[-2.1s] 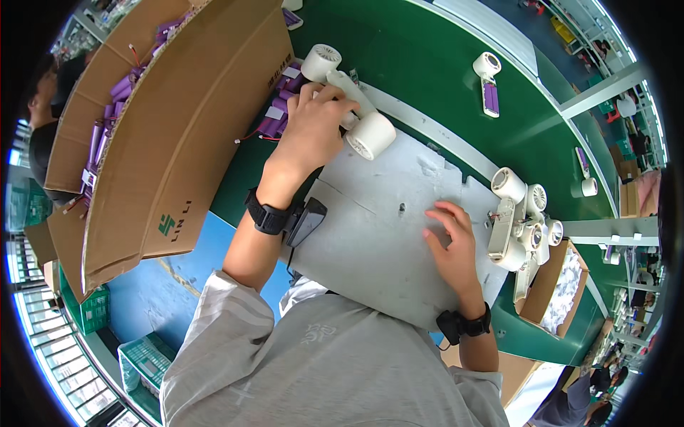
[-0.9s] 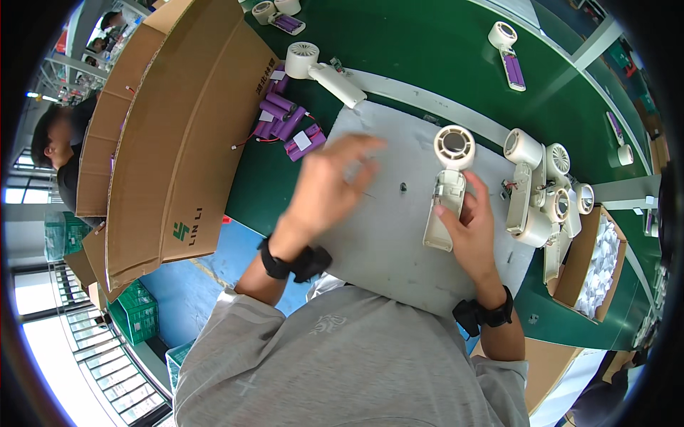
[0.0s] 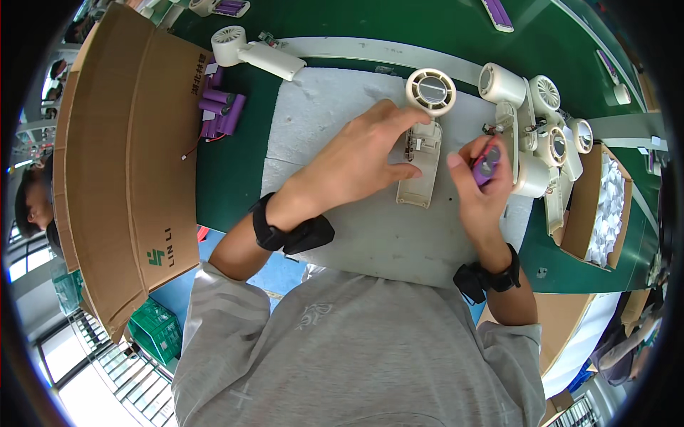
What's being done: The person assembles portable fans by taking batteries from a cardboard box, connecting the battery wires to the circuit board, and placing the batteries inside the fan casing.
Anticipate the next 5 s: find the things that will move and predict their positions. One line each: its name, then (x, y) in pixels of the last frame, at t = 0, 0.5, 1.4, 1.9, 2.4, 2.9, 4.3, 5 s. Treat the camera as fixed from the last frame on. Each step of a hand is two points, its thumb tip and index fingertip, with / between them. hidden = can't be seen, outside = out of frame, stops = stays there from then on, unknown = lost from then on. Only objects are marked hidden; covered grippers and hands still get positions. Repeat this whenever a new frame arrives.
purple battery pack with wires: (486, 165) (445, 173) (435, 178) (447, 164) (447, 160) (447, 161) (447, 164) (442, 163)
left hand: (411, 167)/(417, 123) (403, 164)/(408, 142) (412, 165)/(428, 140) (414, 161)/(431, 125) (416, 160)/(427, 130) (416, 161)/(424, 130) (422, 160)/(426, 134) (419, 161)/(430, 134)
right hand: (454, 160)/(466, 152) (428, 173)/(436, 161) (422, 173)/(422, 157) (432, 157)/(437, 143) (429, 154)/(443, 146) (431, 153)/(440, 141) (431, 154)/(437, 137) (432, 152)/(435, 136)

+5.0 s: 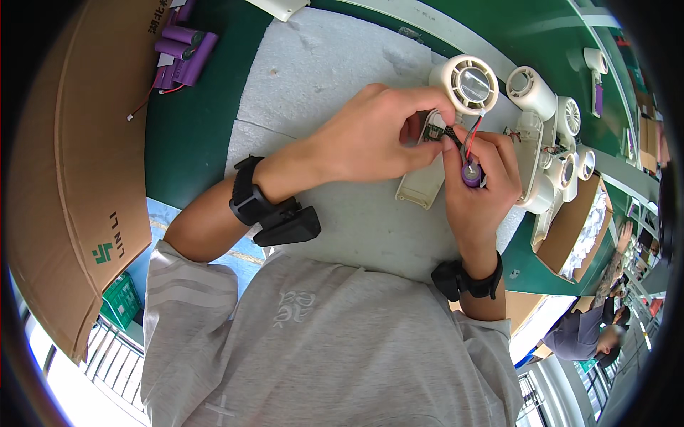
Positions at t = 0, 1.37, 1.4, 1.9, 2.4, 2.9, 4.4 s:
white handheld fan casing: (441, 131) (440, 119) (439, 119) (440, 119) (440, 117) (442, 119) (435, 123)
purple battery pack with wires: (471, 172) (458, 183) (458, 183) (453, 187) (457, 187) (452, 184) (464, 183)
left hand: (428, 149)/(450, 124) (417, 140)/(451, 124) (417, 140)/(451, 124) (417, 136)/(452, 125) (421, 141)/(452, 125) (421, 144)/(452, 127) (411, 138)/(446, 129)
right hand: (444, 142)/(456, 128) (433, 154)/(436, 150) (433, 154)/(435, 150) (429, 158)/(434, 155) (435, 154)/(438, 147) (429, 152)/(436, 143) (446, 172)/(466, 122)

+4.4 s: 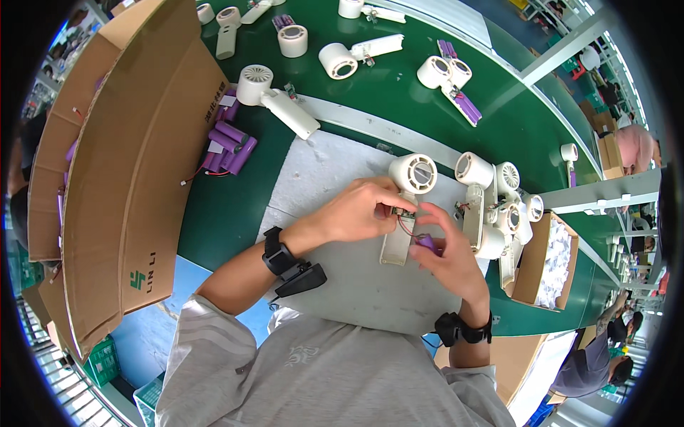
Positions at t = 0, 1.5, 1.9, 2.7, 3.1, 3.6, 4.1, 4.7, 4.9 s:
white handheld fan casing: (404, 208) (410, 212) (412, 210) (408, 238) (408, 240) (415, 213) (413, 210) (407, 238) (413, 209)
pair of white fan casings: (361, 35) (397, 28) (404, 40) (229, 191) (233, 200) stops
white handheld fan casing: hidden hidden (263, 11) (263, 11) (263, 11) (330, 11) (336, 19) (271, 132) (271, 132)
left hand: (388, 222)/(413, 211) (397, 229)/(419, 218) (401, 224)/(423, 213) (410, 222)/(422, 202) (407, 225)/(417, 208) (408, 223)/(429, 212) (406, 222)/(425, 211) (408, 219)/(420, 204) (404, 221)/(421, 212)
right hand: (416, 243)/(426, 204) (424, 44)/(411, 10) (422, 60)/(423, 37) (290, 172)/(248, 150) (278, 176)/(249, 151) (320, 38)/(324, 23) (358, 33)/(367, 29) (329, 190)/(315, 159) (476, 380)/(463, 371)

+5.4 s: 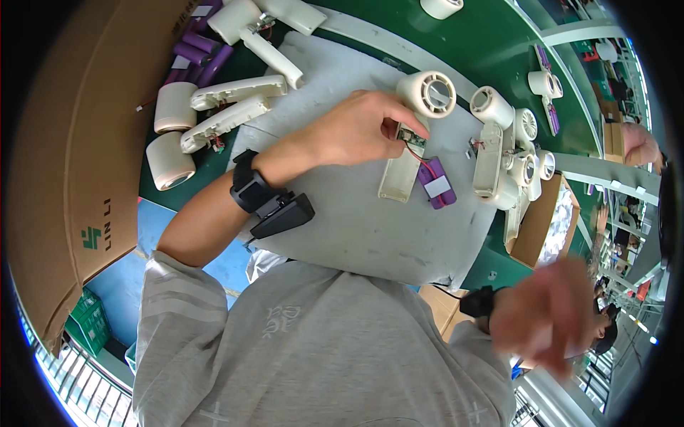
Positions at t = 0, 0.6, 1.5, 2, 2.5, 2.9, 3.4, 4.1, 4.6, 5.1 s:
purple battery pack with wires: (436, 183) (431, 170) (427, 170) (428, 172) (434, 175) (424, 170) (415, 206) (404, 202) (400, 185) (402, 177)
right hand: (523, 299)/(550, 319) (433, 184)/(439, 176) (433, 184)/(435, 183) (441, 191)/(443, 178) (584, 228)/(579, 227) (430, 194)/(442, 153) (417, 229)/(411, 156) (391, 231)/(399, 178) (387, 215)/(403, 181) (390, 211)/(405, 183)

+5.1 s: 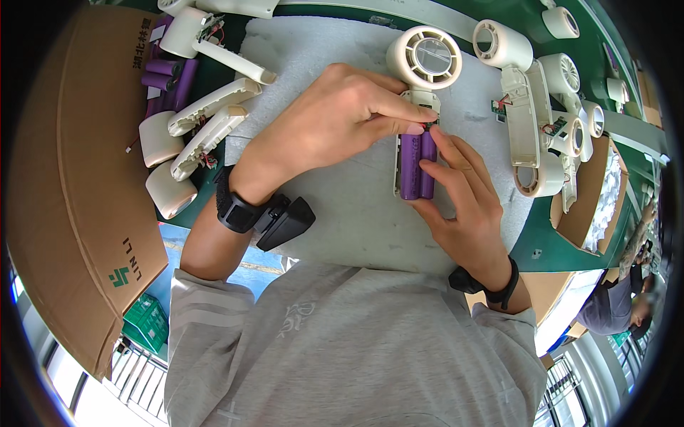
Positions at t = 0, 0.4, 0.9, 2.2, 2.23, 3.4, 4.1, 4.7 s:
white handheld fan casing: (420, 109) (422, 108) (421, 100) outside stops
purple battery pack with wires: (418, 163) (417, 160) (417, 150) outside stops
purple battery pack with wires: (159, 74) (159, 74) (159, 74) hidden hidden (438, 96) (393, 50) (369, 85)
white handheld fan casing: hidden hidden hidden hidden hidden hidden outside (392, 6)
left hand: (415, 128)/(431, 112) (412, 147)/(429, 113) (407, 143)/(430, 106) (199, 52)/(204, 21) (177, 64)/(184, 34) (426, 52)/(449, 78) (388, 39)/(385, 25) (447, 124)/(317, 5)
right hand: (414, 196)/(426, 166) (417, 193)/(432, 152) (414, 176)/(427, 110) (415, 101)/(419, 75) (412, 100)/(417, 75) unknown

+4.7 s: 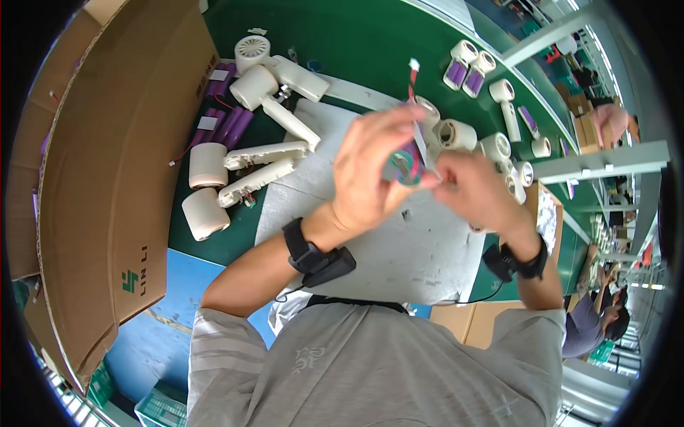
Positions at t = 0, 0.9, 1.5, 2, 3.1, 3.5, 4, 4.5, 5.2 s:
purple battery pack with wires: (407, 157) (423, 219) (420, 229) (417, 230) (450, 219) (440, 220) (443, 211) (437, 221) hidden
white handheld fan casing: (427, 123) (427, 123) (434, 180) (426, 186) (417, 196) stops
left hand: (438, 178)/(412, 119) (391, 227)/(403, 196) (395, 231)/(401, 202) (377, 219)/(398, 217) (409, 215)/(405, 206) (405, 205)/(402, 201) (407, 198)/(401, 205) (399, 211)/(414, 191) (393, 212)/(408, 196)
right hand: (434, 189)/(445, 180) (401, 216)/(408, 204) (400, 223)/(406, 213) (400, 225)/(408, 218) (418, 213)/(423, 204) (407, 222)/(416, 216) (412, 213)/(417, 203) (408, 224)/(409, 214) unknown

